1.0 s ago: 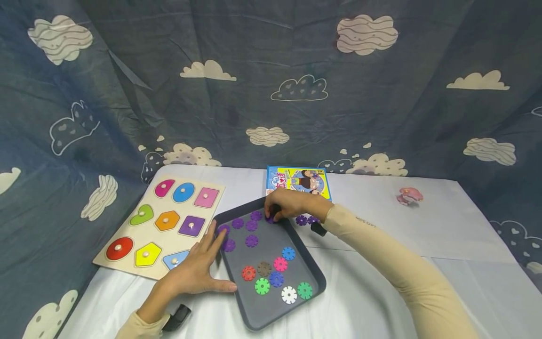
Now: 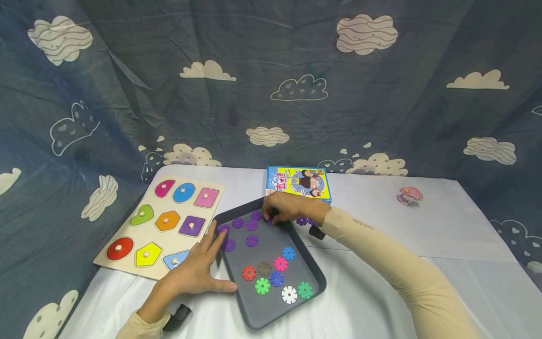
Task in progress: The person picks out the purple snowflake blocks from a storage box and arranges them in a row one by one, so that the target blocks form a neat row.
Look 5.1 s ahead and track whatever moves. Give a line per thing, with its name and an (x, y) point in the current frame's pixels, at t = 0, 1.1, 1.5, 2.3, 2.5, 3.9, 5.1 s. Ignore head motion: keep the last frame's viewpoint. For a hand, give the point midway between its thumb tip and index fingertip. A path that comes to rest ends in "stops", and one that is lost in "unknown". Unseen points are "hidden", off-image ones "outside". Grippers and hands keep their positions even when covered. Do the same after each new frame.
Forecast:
purple snowflake block: (268, 218) (279, 214) (293, 212) (326, 216) (332, 217) (338, 221) (339, 222)
right hand: (277, 221) (285, 213) (301, 211) (334, 214) (340, 216) (347, 220) (347, 221)

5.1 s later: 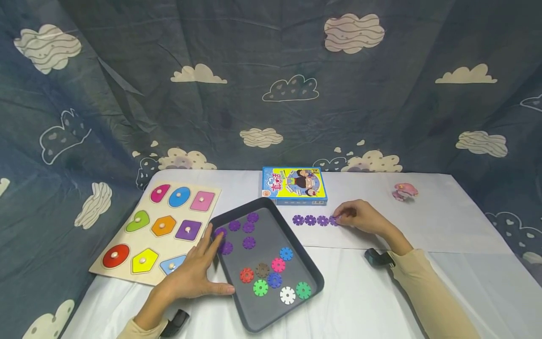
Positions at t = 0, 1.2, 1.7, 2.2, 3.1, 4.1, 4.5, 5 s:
right hand: (343, 219) (342, 218) (342, 216) (333, 213) (302, 215) (272, 219) (262, 221) (257, 225)

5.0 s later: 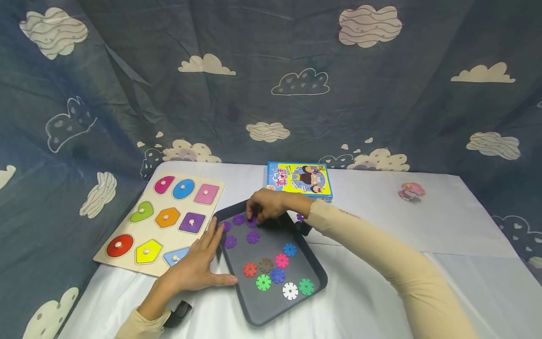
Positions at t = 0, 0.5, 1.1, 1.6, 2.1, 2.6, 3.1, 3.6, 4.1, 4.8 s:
purple snowflake block: (252, 222) (252, 222) (255, 225) (257, 226) (259, 227) (271, 213) (296, 208) (322, 210) (341, 213) (351, 214)
right hand: (262, 221) (260, 223) (266, 226) (268, 227) (267, 227) (278, 214) (303, 208) (328, 209) (347, 211) (357, 212)

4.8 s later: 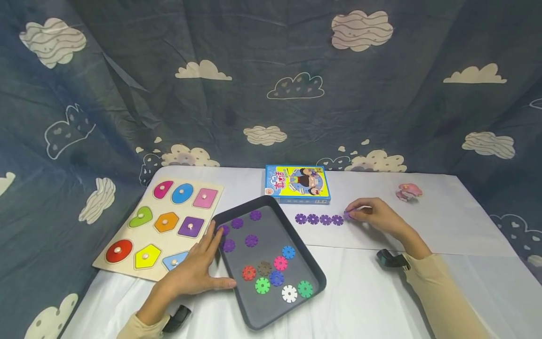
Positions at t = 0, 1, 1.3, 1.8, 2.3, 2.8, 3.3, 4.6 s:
right hand: (354, 213) (356, 218) (356, 218) (356, 218) (356, 217) (356, 217) (357, 216) (334, 205)

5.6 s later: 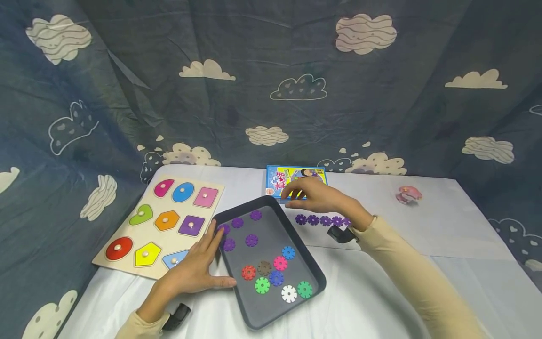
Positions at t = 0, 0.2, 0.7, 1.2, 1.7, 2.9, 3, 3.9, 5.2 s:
purple snowflake block: (252, 240) (252, 240) (252, 240) (252, 240) (249, 240) (252, 241) (252, 240) (260, 229) (322, 211)
right hand: (291, 203) (280, 208) (265, 225) (261, 237) (258, 242) (262, 243) (262, 243) (269, 230) (328, 211)

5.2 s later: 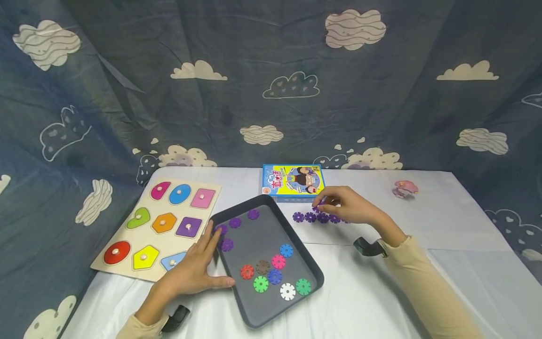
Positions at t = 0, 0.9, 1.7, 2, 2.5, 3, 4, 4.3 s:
purple snowflake block: (318, 208) (356, 211) (359, 215) stops
right hand: (323, 208) (362, 210) (365, 212) stops

